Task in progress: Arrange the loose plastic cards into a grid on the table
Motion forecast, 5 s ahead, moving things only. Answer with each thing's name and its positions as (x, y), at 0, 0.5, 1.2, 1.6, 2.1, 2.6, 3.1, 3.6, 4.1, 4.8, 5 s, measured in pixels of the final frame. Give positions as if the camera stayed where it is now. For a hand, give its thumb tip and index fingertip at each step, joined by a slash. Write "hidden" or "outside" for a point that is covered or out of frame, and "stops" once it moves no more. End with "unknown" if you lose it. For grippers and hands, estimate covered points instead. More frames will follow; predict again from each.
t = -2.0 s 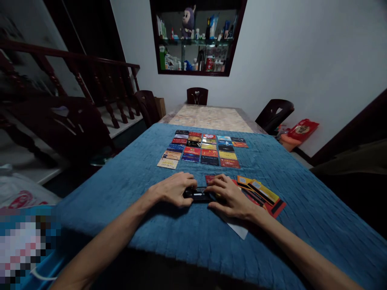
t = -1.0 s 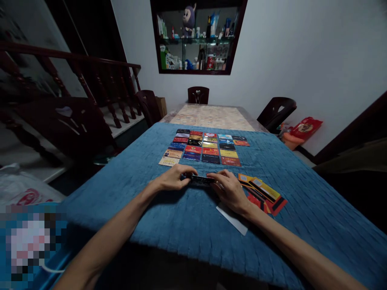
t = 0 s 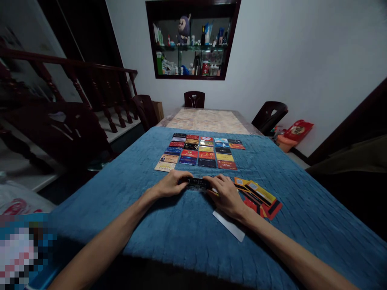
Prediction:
black printed card: (197, 184) (202, 182) (229, 164) (241, 156) (243, 151) (244, 149) (242, 149) (243, 149) stops
left hand: (186, 184)/(193, 181) (189, 181)/(197, 177) (216, 168)/(222, 158) (228, 162)/(236, 152) (234, 157)/(235, 150) (234, 152)/(234, 149) (235, 152)/(234, 151) (236, 153)/(236, 152) (244, 166)/(248, 163) (249, 191)/(256, 189) (249, 191)/(254, 190)
right hand: (208, 189)/(202, 179) (212, 186)/(206, 174) (236, 169)/(232, 157) (245, 163)/(243, 151) (246, 158)/(244, 149) (244, 155)/(242, 149) (244, 155)/(242, 151) (247, 154)/(244, 150) (257, 160)/(253, 158) (259, 188)/(260, 189) (259, 197)/(259, 193)

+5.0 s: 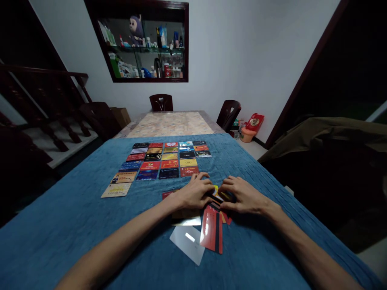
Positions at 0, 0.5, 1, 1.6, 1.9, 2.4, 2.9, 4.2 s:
gold card with magnetic stripe: (219, 194) (219, 194) (217, 190) (215, 188) (214, 187) (214, 183) (213, 180) (208, 160)
left hand: (211, 199)/(215, 196) (214, 198)/(214, 200) (206, 188)/(212, 190) (202, 187)/(212, 188) (201, 186)/(212, 186) (200, 183)/(211, 180) (201, 182)/(211, 175) (203, 166)/(202, 161)
right hand: (218, 204)/(220, 198) (221, 210)/(218, 197) (225, 194)/(220, 195) (225, 191)/(221, 191) (224, 190)/(217, 184) (223, 187)/(215, 176) (223, 183)/(215, 173) (213, 165)/(211, 159)

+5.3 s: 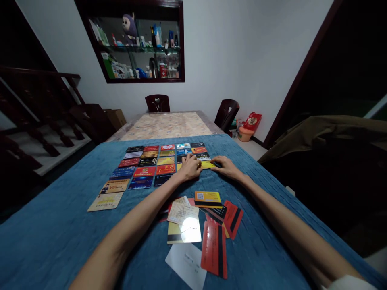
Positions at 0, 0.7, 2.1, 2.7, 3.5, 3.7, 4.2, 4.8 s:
beige patterned card: (183, 213) (183, 213) (183, 213) (183, 217) (184, 210) (183, 208) (183, 207) (181, 205)
left hand: (201, 169)/(201, 168) (202, 170)/(201, 171) (175, 217)/(180, 209) (173, 227)/(180, 217) (170, 216)/(177, 212) (165, 210)/(177, 205) (164, 208)/(172, 207) (163, 209)/(175, 199)
right hand: (209, 168)/(209, 164) (210, 168)/(208, 164) (190, 214)/(190, 206) (189, 233)/(185, 217) (190, 214)/(187, 213) (192, 209)/(185, 205) (194, 209)/(185, 199) (192, 206)/(184, 200)

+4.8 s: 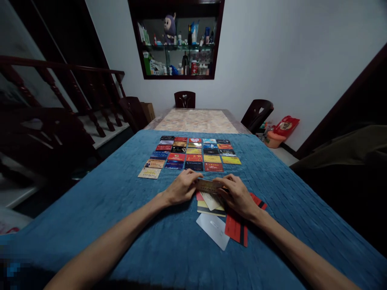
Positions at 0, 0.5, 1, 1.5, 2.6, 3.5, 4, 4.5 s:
beige patterned card: (208, 186) (206, 186) (203, 183) (186, 179) (151, 173) (150, 175) stops
left hand: (194, 185)/(204, 179) (193, 185)/(201, 182) (188, 182)/(197, 177) (174, 181)/(181, 173) (144, 177)/(150, 165) (144, 178)/(150, 170) (146, 178)/(150, 174) (146, 179)/(149, 174)
right hand: (219, 187)/(212, 182) (215, 189)/(211, 180) (211, 189)/(208, 178) (196, 184)/(192, 174) (159, 180)/(160, 172) (158, 180)/(160, 176) stops

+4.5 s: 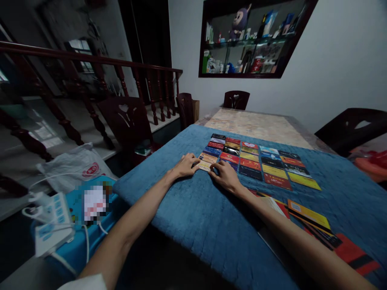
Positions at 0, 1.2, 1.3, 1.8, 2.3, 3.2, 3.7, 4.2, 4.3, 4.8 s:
plain silver-white card: (272, 246) (272, 246) (272, 246) (272, 246) (272, 246) (279, 253) (262, 242) (266, 240) (264, 230) (253, 201)
left hand: (199, 167)/(201, 163) (197, 165)/(198, 165) (196, 165)/(198, 165) (202, 162)/(201, 166) (231, 183)/(235, 186) (268, 250)/(279, 242) (247, 233)/(260, 235) (253, 232)/(253, 235) (251, 220)/(255, 226) (245, 194)/(251, 199)
right hand: (209, 172)/(210, 170) (212, 173)/(210, 169) (214, 172)/(212, 166) (252, 176)/(251, 179) (270, 190)/(270, 194) (268, 196)/(266, 199) (265, 198)/(262, 199) (265, 199)/(263, 200) (265, 199)/(263, 200) (275, 194)/(263, 192)

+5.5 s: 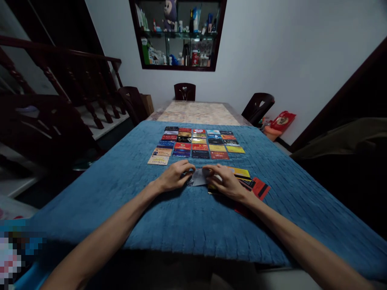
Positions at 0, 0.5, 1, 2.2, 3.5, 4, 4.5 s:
plain silver-white card: (199, 177) (199, 179) (199, 180) (208, 170) (239, 157) stops
left hand: (191, 174)/(196, 172) (192, 187)/(196, 175) (192, 188)/(195, 178) (201, 177)/(202, 170) (234, 159)/(232, 157) stops
right hand: (208, 178)/(201, 170) (207, 179)/(202, 173) (204, 188)/(201, 173) (214, 176)/(210, 164) (244, 160)/(241, 154) stops

